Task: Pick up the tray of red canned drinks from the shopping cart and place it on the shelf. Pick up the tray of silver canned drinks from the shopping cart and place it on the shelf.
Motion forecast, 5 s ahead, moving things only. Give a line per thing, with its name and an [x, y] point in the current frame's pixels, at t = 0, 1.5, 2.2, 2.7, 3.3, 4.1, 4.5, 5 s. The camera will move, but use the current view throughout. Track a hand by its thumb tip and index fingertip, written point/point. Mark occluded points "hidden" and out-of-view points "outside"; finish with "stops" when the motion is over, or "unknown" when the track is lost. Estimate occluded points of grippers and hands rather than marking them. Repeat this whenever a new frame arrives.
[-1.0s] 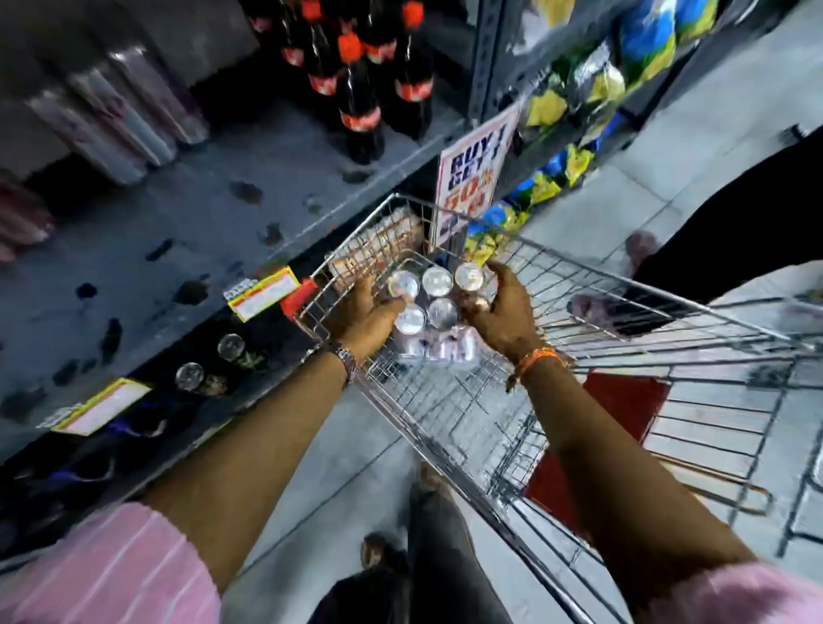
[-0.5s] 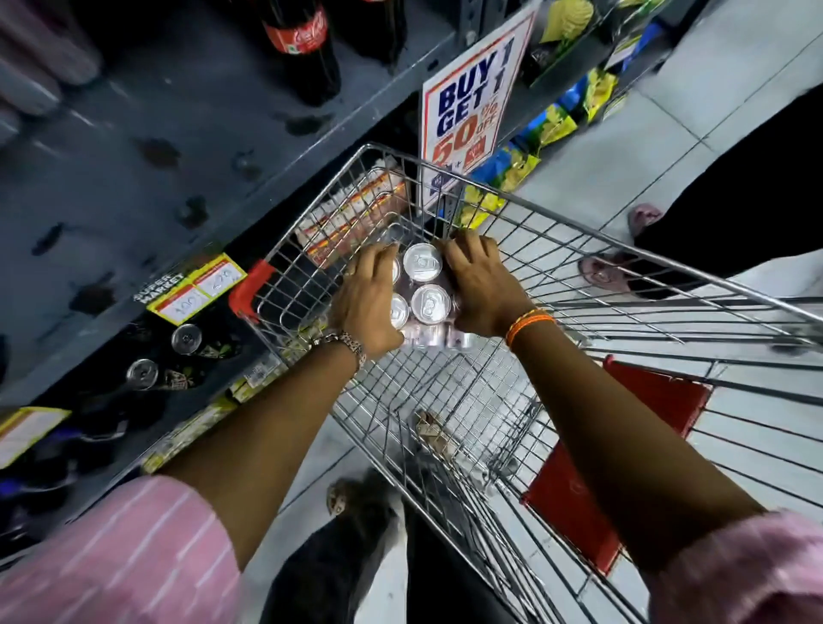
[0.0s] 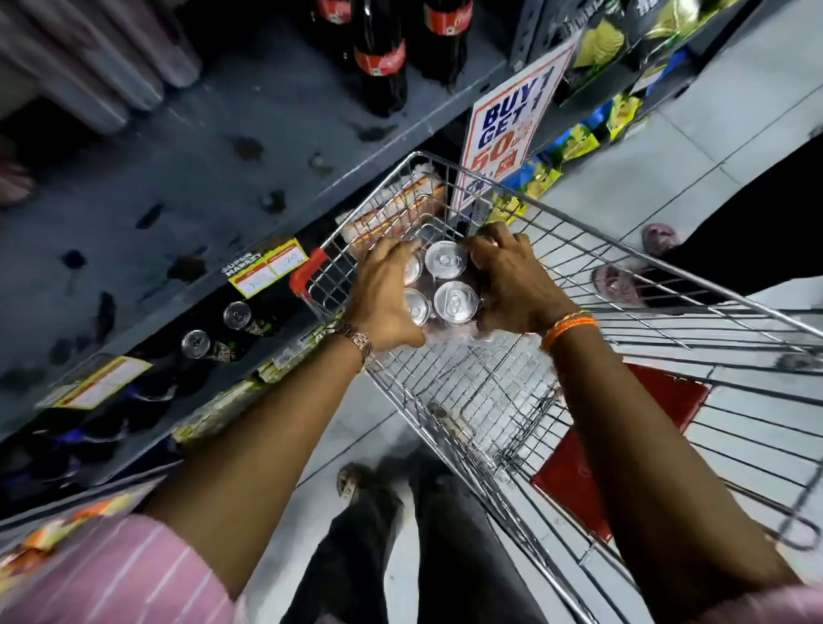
six-pack of red cola cans: [449, 284] [30, 266] outside stops
six-pack of silver Diet Coke cans: [452, 317] [452, 317] [452, 317] [452, 317] [458, 300] [460, 303] [393, 264] [175, 142]
left hand: [434, 343]/[413, 243] outside outside [376, 263]/[353, 244] [448, 296]/[437, 296] [441, 299]/[426, 288] [352, 274]/[326, 263] [130, 197]/[41, 179]
right hand: [476, 330]/[466, 248] outside [5, 199]/outside [445, 244]/[454, 216] [475, 302]/[491, 301] [488, 302]/[492, 303] [429, 256]/[435, 241] [188, 150]/[222, 78]

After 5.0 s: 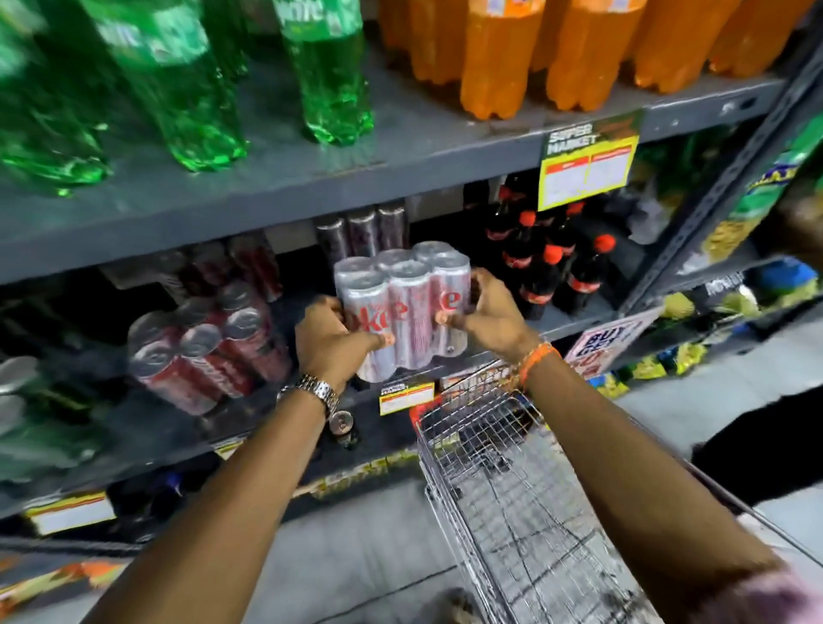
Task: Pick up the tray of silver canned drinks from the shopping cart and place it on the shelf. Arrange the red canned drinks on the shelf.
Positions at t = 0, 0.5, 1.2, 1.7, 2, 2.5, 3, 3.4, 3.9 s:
six-pack of red cola cans: [206, 354] [206, 354] [206, 354] [206, 354] [206, 354] [206, 354] [244, 337] [248, 350] [248, 352]
six-pack of silver Diet Coke cans: [405, 309] [385, 295] [388, 303] [390, 308] [390, 307] [419, 300] stops
left hand: [392, 339]/[358, 319] [373, 335]/[342, 315] [347, 310]/[348, 334] [348, 312]/[352, 333] [347, 314]/[352, 327] [128, 371]/[115, 367] [144, 375]/[159, 380] [139, 385]/[157, 386] [142, 388]/[159, 391]
right hand: [431, 323]/[455, 289] [418, 319]/[432, 285] [433, 288]/[427, 299] [440, 297]/[435, 308] [444, 297]/[435, 301] [293, 307]/[296, 280] [241, 327]/[261, 337] [239, 349]/[264, 360] [240, 348]/[261, 366]

